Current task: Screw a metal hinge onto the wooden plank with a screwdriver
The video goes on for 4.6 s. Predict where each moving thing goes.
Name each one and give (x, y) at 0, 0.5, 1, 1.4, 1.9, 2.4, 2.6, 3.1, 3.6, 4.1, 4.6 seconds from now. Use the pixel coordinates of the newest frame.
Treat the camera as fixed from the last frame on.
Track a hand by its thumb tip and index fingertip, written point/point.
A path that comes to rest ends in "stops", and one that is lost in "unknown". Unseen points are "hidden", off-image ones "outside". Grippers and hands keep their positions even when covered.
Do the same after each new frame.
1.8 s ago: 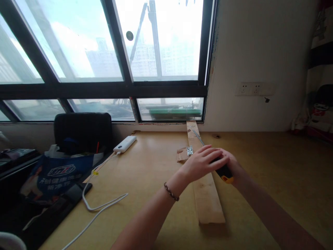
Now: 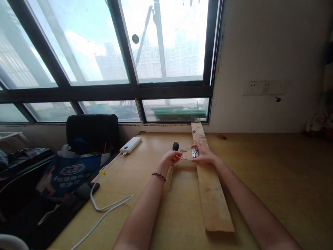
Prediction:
black and yellow screwdriver: (175, 151) (174, 150) (157, 133) (171, 128) (175, 130) (178, 130) (180, 130) (182, 129) (186, 129) (183, 129) (187, 128)
left hand: (182, 154)/(179, 154) (181, 153)/(178, 153) (163, 127)/(162, 132) (180, 123)/(175, 129) (184, 129)/(179, 132) (186, 129)/(183, 131) (187, 127)/(185, 130) (192, 131)/(182, 131) (192, 133)/(185, 125) (191, 132)/(189, 130) (195, 132)/(188, 132)
right hand: (193, 161)/(193, 139) (193, 159)/(193, 140) (193, 159)/(194, 145) stops

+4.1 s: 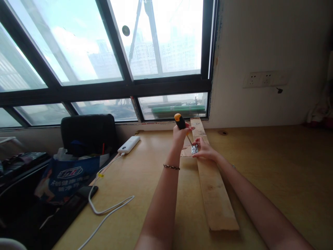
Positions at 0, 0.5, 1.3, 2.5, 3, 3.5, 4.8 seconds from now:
black and yellow screwdriver: (182, 126) (185, 125) (187, 127) (189, 125) (185, 127) (183, 127) (184, 124)
left hand: (190, 129)/(188, 126) (195, 129)/(187, 129) (197, 129)/(190, 131) (194, 129)/(191, 124) (193, 126)/(189, 125) (189, 129)/(188, 124) (193, 124)/(185, 125)

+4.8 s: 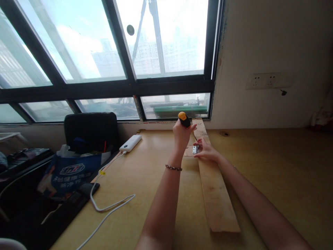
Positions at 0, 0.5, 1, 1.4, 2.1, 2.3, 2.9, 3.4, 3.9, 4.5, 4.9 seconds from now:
black and yellow screwdriver: (186, 124) (174, 121) (175, 121) (175, 122) (184, 124) (185, 124) (187, 125) (189, 125) (186, 125) (188, 124) (190, 126)
left hand: (196, 125)/(187, 125) (183, 120)/(175, 121) (184, 122)/(176, 123) (184, 122)/(176, 124) (193, 125)/(185, 126) (194, 126)/(186, 126) (196, 127)/(188, 127) (196, 128)/(188, 123) (193, 123)/(187, 123) (193, 126)/(188, 121) (201, 126)/(190, 122)
right hand: (195, 157)/(197, 143) (195, 158)/(195, 144) (198, 157)/(198, 138) (199, 154)/(202, 137) (200, 153)/(203, 137) (200, 153)/(203, 137) (200, 154)/(202, 137) (199, 154)/(202, 138) (200, 154)/(201, 138) stops

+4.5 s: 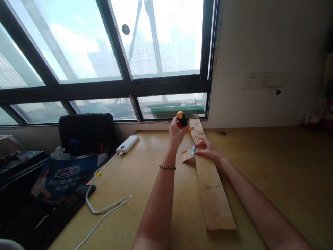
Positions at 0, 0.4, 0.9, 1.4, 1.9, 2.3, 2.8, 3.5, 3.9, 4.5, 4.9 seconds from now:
black and yellow screwdriver: (184, 124) (187, 126) (191, 126) (191, 125) (193, 127) (192, 126) (193, 123) (195, 125) (194, 125) (193, 122) (192, 121)
left hand: (189, 126)/(184, 121) (197, 126)/(186, 122) (199, 127)/(191, 121) (197, 127)/(191, 124) (203, 128)/(192, 125) (201, 129)/(194, 131) (197, 129)/(191, 123) (196, 130)/(199, 126) (199, 129)/(199, 124) (197, 126)/(195, 123) (194, 125)/(194, 121)

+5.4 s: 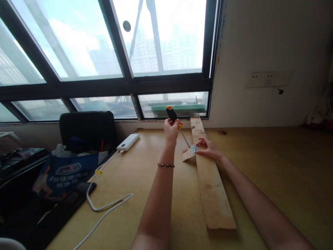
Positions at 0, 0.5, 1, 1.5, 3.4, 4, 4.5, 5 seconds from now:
black and yellow screwdriver: (174, 119) (173, 133) (172, 160) (172, 163) (173, 165) stops
small metal screw: hidden hidden (233, 168) (231, 167) hidden (196, 148) stops
left hand: (179, 119)/(175, 119) (174, 130)/(174, 132) (174, 161)/(172, 161) (174, 163)/(170, 163) (193, 152)/(195, 151) (191, 153)/(193, 150) stops
right hand: (197, 153)/(198, 140) (200, 151)/(201, 140) (234, 158)/(232, 158) (231, 166)/(232, 166) (230, 161)/(232, 164) (196, 148)/(196, 147) (194, 149)/(193, 146) (195, 151)/(195, 142)

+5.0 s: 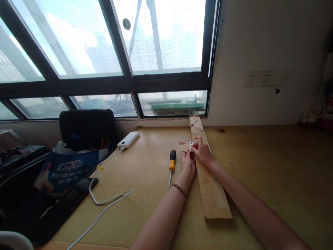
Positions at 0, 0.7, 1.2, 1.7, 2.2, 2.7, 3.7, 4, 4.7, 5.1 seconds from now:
black and yellow screwdriver: (172, 161) (172, 161) (172, 161) (172, 161) (172, 161) (172, 161) (172, 161) (172, 161) (163, 147) (161, 126)
small metal screw: (193, 144) (216, 147) (219, 147) (197, 143) (197, 144) hidden hidden hidden hidden hidden
left hand: (190, 149)/(191, 147) (190, 149)/(191, 148) (190, 149)/(191, 148) (190, 149)/(191, 148) (190, 149)/(191, 148) (191, 150)/(191, 148) (190, 149)/(191, 147) (190, 159)/(189, 158) (166, 143)/(167, 147) (171, 120)/(167, 125)
right hand: (194, 147)/(193, 139) (216, 148)/(219, 147) (218, 149)/(218, 150) (198, 144)/(198, 144) (197, 144)/(197, 141) (197, 146)/(198, 138) (191, 151)/(192, 134) (191, 153)/(192, 137) (192, 153)/(191, 140) (191, 153)/(191, 140)

